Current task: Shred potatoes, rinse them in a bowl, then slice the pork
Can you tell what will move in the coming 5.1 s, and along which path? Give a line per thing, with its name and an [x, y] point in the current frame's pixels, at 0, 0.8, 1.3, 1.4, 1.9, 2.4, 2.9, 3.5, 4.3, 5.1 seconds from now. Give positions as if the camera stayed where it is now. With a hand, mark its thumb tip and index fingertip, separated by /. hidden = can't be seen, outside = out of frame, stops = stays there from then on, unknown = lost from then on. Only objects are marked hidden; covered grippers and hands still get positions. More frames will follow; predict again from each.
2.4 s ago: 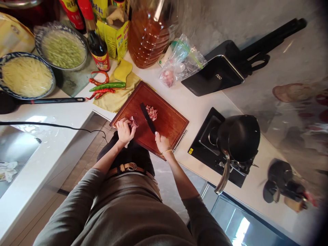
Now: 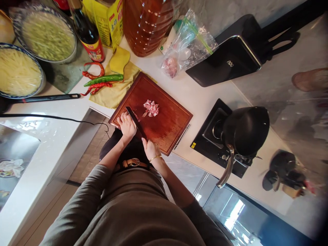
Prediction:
black kitchen cleaver: [136, 123] [135, 112] [143, 115] [144, 117] [142, 118] [146, 118] [146, 117] [154, 118] [144, 119] [136, 121]
piece of raw pork: [130, 120] [133, 116] [134, 116] [134, 115] [135, 115] [133, 117] [131, 119] [132, 122] [132, 119] [132, 119]
left hand: [133, 120]/[131, 115] [135, 118]/[132, 115] [137, 117]/[134, 113] [138, 117]/[135, 113] [134, 119]/[132, 114] [137, 122]/[133, 115] [133, 117]/[133, 115] [139, 106]/[143, 103] [134, 125]/[138, 121] [132, 125]/[135, 124]
right hand: [142, 137]/[145, 141] [140, 127]/[141, 133] [152, 129]/[146, 139] [151, 130]/[147, 140] [149, 132]/[146, 140] [150, 133]/[146, 140] [151, 132]/[146, 141] [159, 133]/[154, 142] [150, 134]/[148, 141] [139, 136]/[140, 141]

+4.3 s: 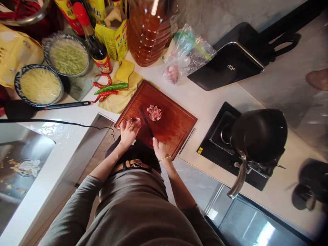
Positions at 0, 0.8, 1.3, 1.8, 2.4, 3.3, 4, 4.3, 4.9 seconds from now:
black kitchen cleaver: [147, 123] [140, 125] [144, 125] [144, 133] [155, 134] [148, 136] [144, 138] [142, 135] [145, 130]
left hand: [138, 129]/[141, 125] [136, 129]/[139, 128] [137, 129]/[139, 124] [137, 129]/[138, 127] [137, 130]/[136, 125] [136, 128]/[134, 124] stops
right hand: [153, 137]/[152, 145] [142, 139]/[144, 145] [150, 137]/[148, 147] [149, 144]/[152, 149] [162, 147]/[160, 152] [155, 148]/[156, 153] [149, 150]/[152, 153] [147, 147]/[149, 152] [152, 145]/[152, 150]

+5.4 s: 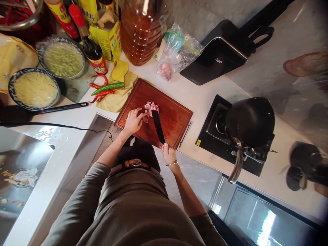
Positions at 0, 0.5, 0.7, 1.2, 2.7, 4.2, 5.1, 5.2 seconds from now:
black kitchen cleaver: [158, 127] [156, 127] [155, 127] [152, 126] [147, 126] [145, 117] [139, 123] [140, 120]
left hand: [141, 121]/[146, 115] [145, 121]/[144, 119] [146, 121]/[141, 120] [141, 124]/[143, 120] [138, 126]/[143, 123] [138, 124]/[140, 123] [124, 112]/[125, 112] [124, 111]/[126, 113]

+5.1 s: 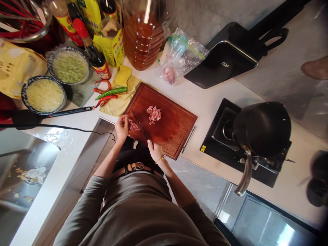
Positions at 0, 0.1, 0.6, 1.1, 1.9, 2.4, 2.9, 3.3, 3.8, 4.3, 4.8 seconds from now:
black kitchen cleaver: [141, 127] [142, 125] [153, 123] [151, 125] [136, 130] [138, 129] [142, 120] [142, 125] [141, 126] [141, 120] [140, 129]
left hand: [126, 117]/[127, 117] [126, 116]/[128, 117] [146, 113]/[146, 112] [133, 106]/[134, 103] [131, 127]/[131, 125] [133, 126]/[132, 126] [132, 126]/[131, 125] [135, 126]/[134, 123] [136, 126]/[135, 123] [136, 126]/[136, 122] [134, 125]/[132, 122]
right hand: [149, 140]/[147, 145] [149, 139]/[146, 145] [155, 135]/[161, 136] [155, 138]/[156, 143] [143, 143]/[146, 147] [145, 139]/[148, 146] [152, 129]/[150, 140] [150, 136]/[152, 142] [147, 138]/[151, 142] [148, 131]/[149, 139] [147, 140]/[150, 144]

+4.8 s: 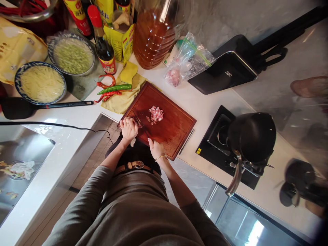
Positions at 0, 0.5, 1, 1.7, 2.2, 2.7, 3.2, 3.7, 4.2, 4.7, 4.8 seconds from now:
black kitchen cleaver: [142, 128] [138, 123] [147, 126] [140, 128] [153, 124] [158, 122] [154, 123] [148, 125] [154, 112] [163, 119] [158, 120]
left hand: [136, 124]/[134, 120] [136, 123]/[134, 120] [136, 124]/[134, 119] [136, 124]/[134, 120] [136, 124]/[134, 119] [148, 123]/[152, 119] [146, 122]/[145, 119] [144, 122]/[144, 123] [144, 122]/[143, 121] [142, 114]/[145, 110] [133, 115]/[135, 112]
right hand: [148, 139]/[150, 144] [144, 135]/[147, 142] [156, 137]/[153, 146] [146, 140]/[149, 146] [158, 138]/[157, 144] [164, 137]/[159, 146] [159, 139]/[156, 146] [152, 138]/[153, 145] [158, 125]/[152, 136] [168, 134]/[160, 144] [164, 135]/[157, 144]

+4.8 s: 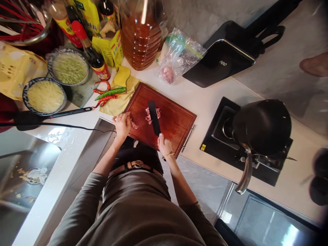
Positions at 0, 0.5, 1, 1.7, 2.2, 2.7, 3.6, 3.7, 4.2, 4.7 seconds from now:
black kitchen cleaver: [154, 119] [136, 128] [132, 123] [136, 127] [143, 124] [148, 122] [148, 123] [148, 123] [143, 124] [143, 123]
piece of raw pork: [133, 125] [130, 125] [131, 125] [130, 126] [131, 127] [131, 128] [133, 120] [135, 120] stops
left hand: [129, 117]/[131, 114] [130, 126]/[128, 124] [130, 125]/[129, 126] [130, 125]/[128, 126] [129, 126]/[128, 125] [129, 117]/[133, 113] [139, 117]/[139, 117] [137, 120]/[139, 119] [137, 125]/[140, 118] [136, 124]/[140, 119]
right hand: [161, 134]/[156, 144] [143, 140]/[146, 144] [140, 136]/[145, 143] [142, 137]/[146, 142] [152, 131]/[151, 142] [158, 131]/[157, 143] unknown

